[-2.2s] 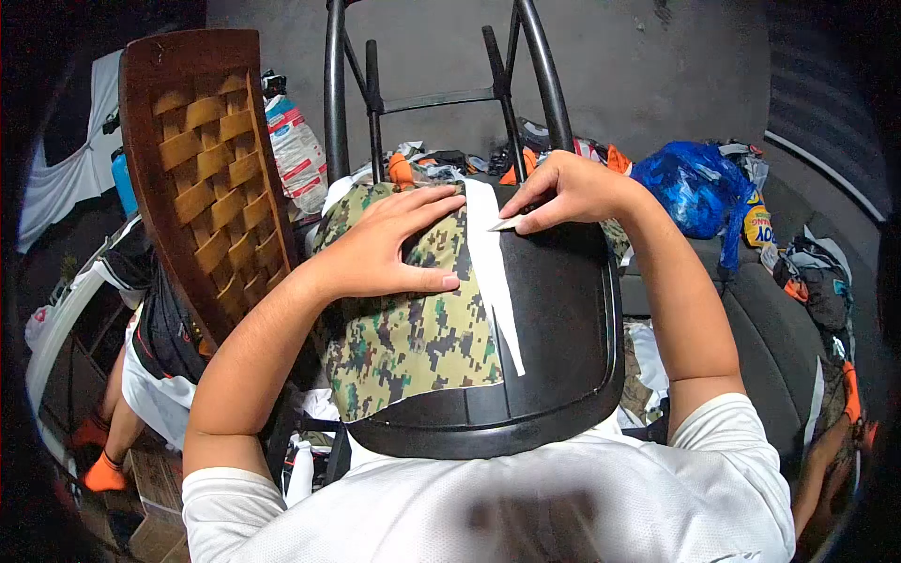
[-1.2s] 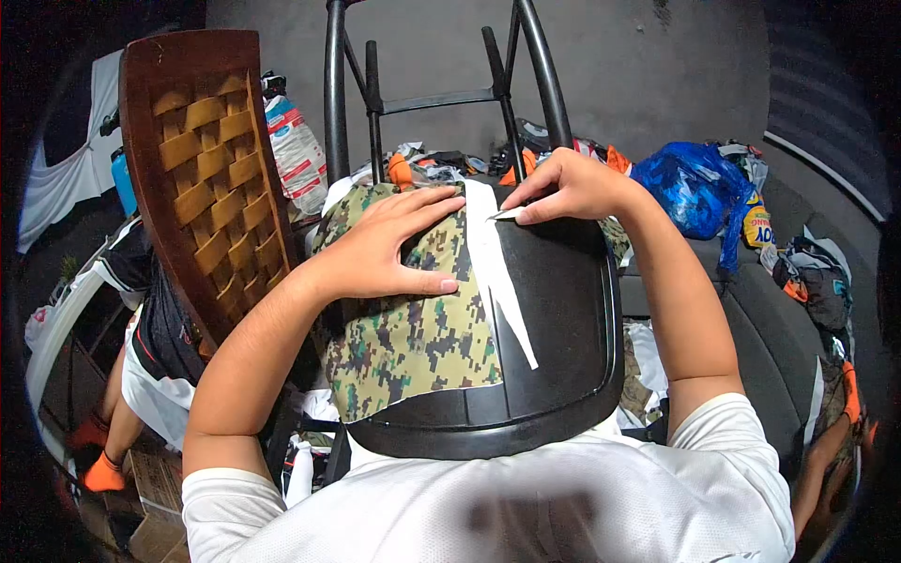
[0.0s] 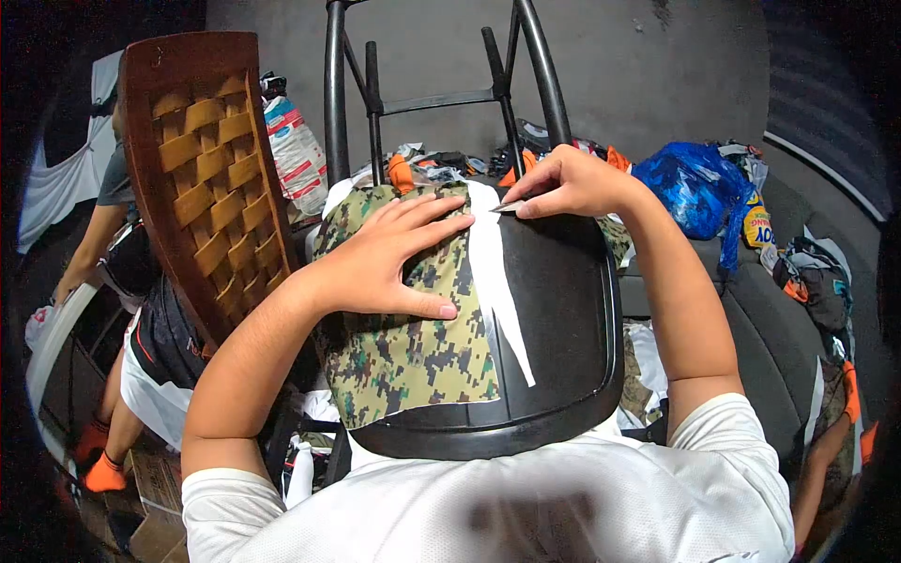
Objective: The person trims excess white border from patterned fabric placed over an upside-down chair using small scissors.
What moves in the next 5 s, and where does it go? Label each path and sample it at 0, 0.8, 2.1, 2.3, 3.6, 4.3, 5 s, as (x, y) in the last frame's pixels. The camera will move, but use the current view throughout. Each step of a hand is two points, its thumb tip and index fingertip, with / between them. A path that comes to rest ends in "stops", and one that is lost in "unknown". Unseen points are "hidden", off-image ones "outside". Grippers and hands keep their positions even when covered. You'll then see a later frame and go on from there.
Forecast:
camouflage fabric with white border: hidden hidden (408, 319) (408, 320) (413, 310) (418, 300) (425, 307)
small blue-handled scissors: (515, 207) (515, 207) (516, 205) (526, 193) (543, 166) (534, 125) (644, 179)
right hand: (523, 216)/(511, 204) (524, 217)/(510, 205) (525, 213)/(513, 202) (530, 205)/(518, 193) (544, 192)/(519, 157) (553, 153)/(521, 133) (649, 185)/(614, 158)

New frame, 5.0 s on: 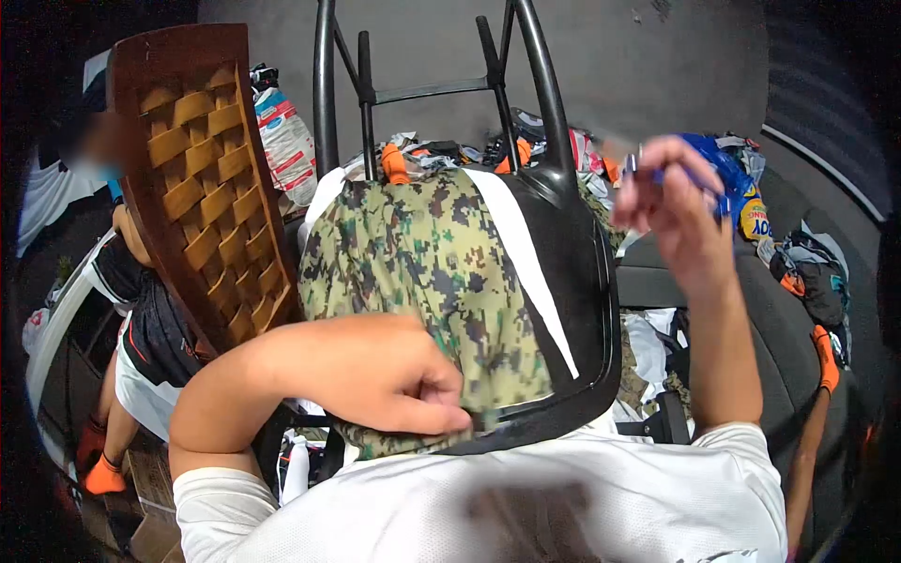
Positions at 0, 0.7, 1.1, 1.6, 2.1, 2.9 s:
camouflage fabric with white border: (420, 303) (432, 312) (431, 312) (429, 314) stops
small blue-handled scissors: (650, 169) (578, 282) (574, 281) (574, 283) (622, 237) (569, 280)
left hand: (445, 413)/(406, 402) (468, 329)/(486, 299) (469, 327)/(483, 298) (469, 327)/(480, 298) (465, 329)/(479, 302) (466, 336)/(476, 312)
right hand: (657, 175)/(619, 146) (561, 294)/(574, 276) (555, 295)/(566, 279) (556, 295)/(570, 280) (596, 258)/(609, 234) (556, 296)/(556, 284)

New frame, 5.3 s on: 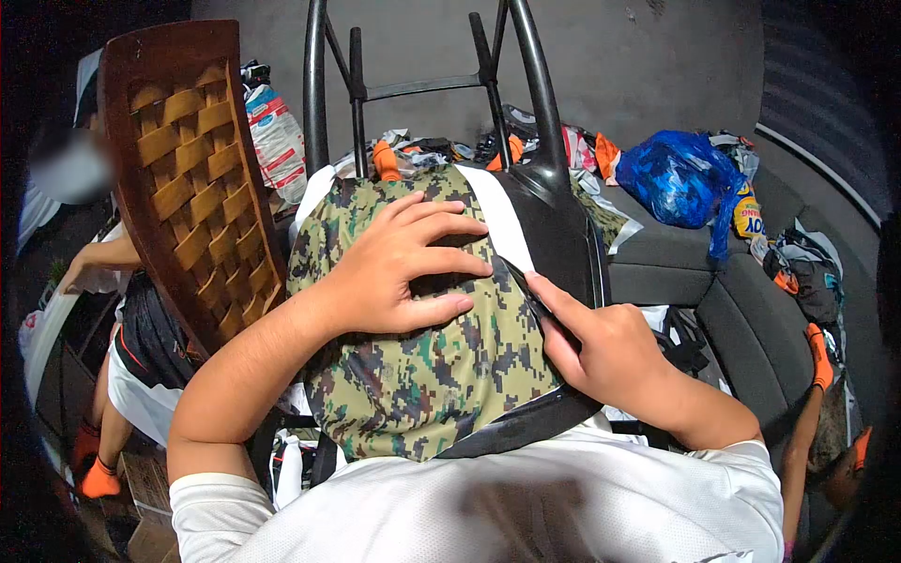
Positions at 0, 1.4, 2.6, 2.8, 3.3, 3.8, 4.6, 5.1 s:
small blue-handled scissors: (542, 303) (555, 277) (539, 274) (543, 283) (543, 289) (538, 287) stops
right hand: (557, 325)/(534, 273) (584, 319)/(556, 248) (564, 315)/(537, 253) (559, 317)/(538, 253) (559, 320)/(541, 255) (560, 323)/(539, 261) (565, 325)/(537, 270) (566, 327)/(539, 269)

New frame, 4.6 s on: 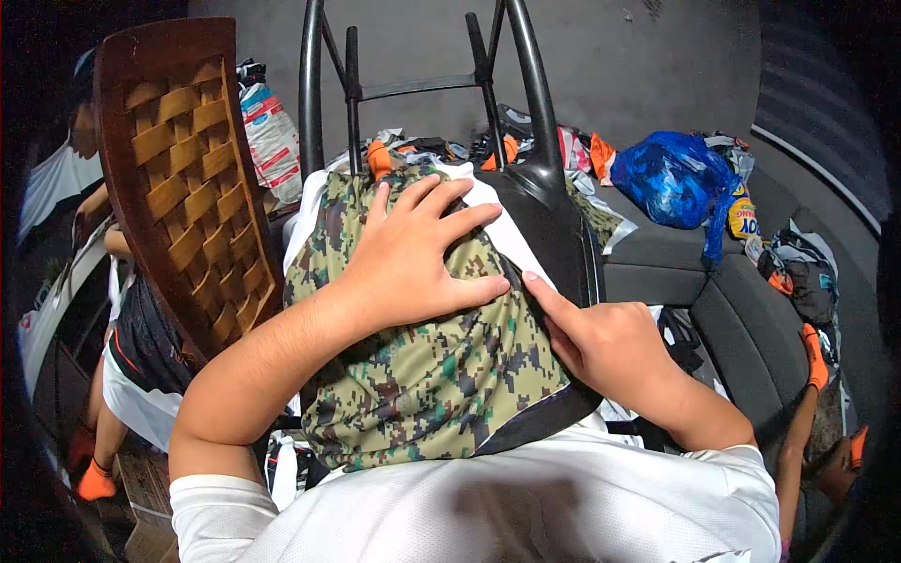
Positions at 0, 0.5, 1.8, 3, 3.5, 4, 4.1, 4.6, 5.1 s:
small blue-handled scissors: (532, 298) (532, 293) (517, 293) (521, 307) (521, 310) (518, 299) (519, 302) (514, 294) (512, 288)
right hand: (562, 327)/(534, 272) (562, 329)/(536, 271) (545, 334)/(517, 266) (550, 338)/(518, 272) (551, 339)/(521, 274) (547, 335)/(518, 265) (548, 335)/(518, 269) (543, 331)/(515, 263) (542, 328)/(515, 261)

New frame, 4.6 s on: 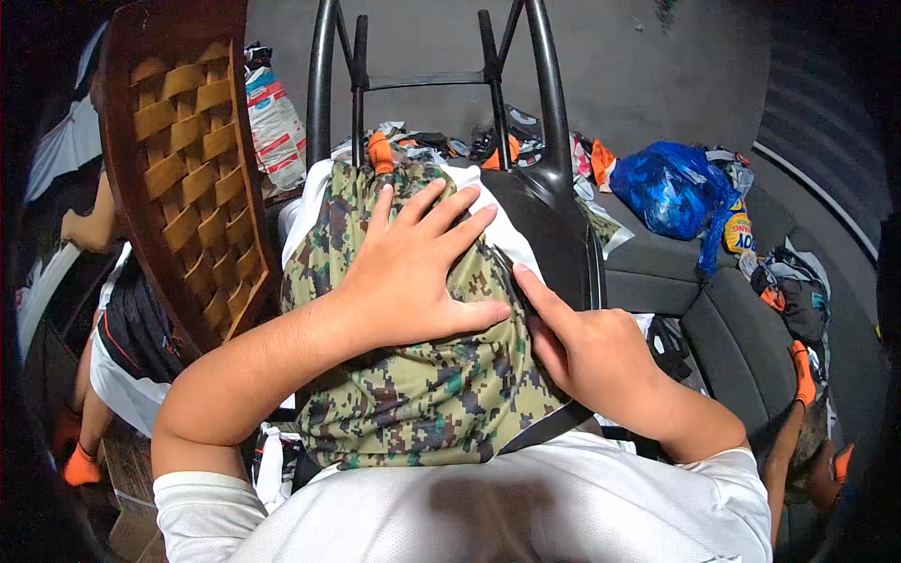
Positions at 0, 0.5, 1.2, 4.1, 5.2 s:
camouflage fabric with white border: (422, 346) (420, 349) (420, 336) (419, 321) hidden
small blue-handled scissors: (522, 296) (520, 289) (526, 301) (535, 318) (530, 315)
left hand: (486, 307)/(487, 206) (485, 311)/(479, 202) (484, 293)/(471, 190) (484, 337)/(505, 303) unknown
right hand: (548, 334)/(526, 264) (548, 331)/(526, 262) (553, 335)/(527, 269) (550, 354)/(538, 277) (548, 351)/(533, 276)

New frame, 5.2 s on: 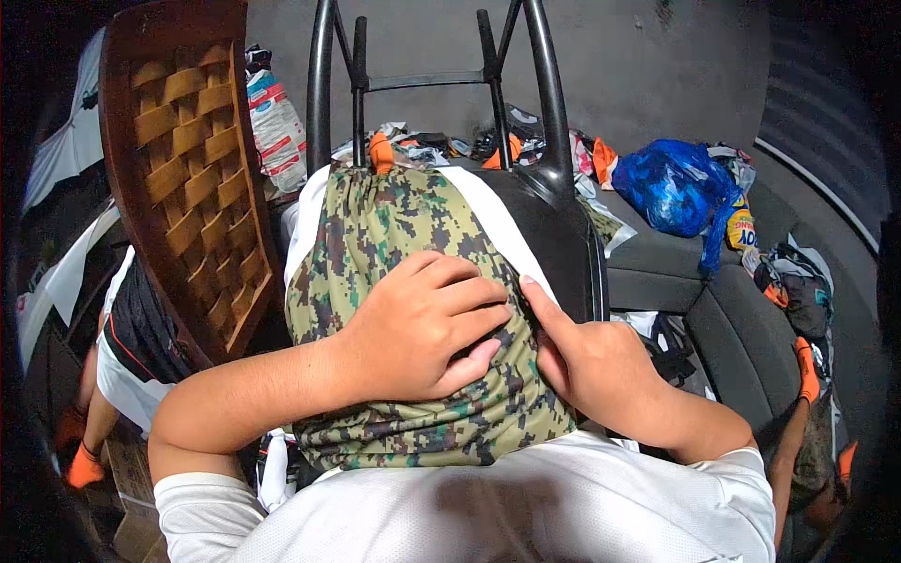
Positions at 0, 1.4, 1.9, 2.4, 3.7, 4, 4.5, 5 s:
small blue-handled scissors: (531, 314) (531, 292) (523, 292) (525, 297) (518, 285) (516, 278) (512, 264) (505, 259)
right hand: (549, 350)/(533, 275) (554, 332)/(532, 260) (547, 329)/(525, 257) (550, 328)/(525, 259) (538, 314)/(519, 245) unknown

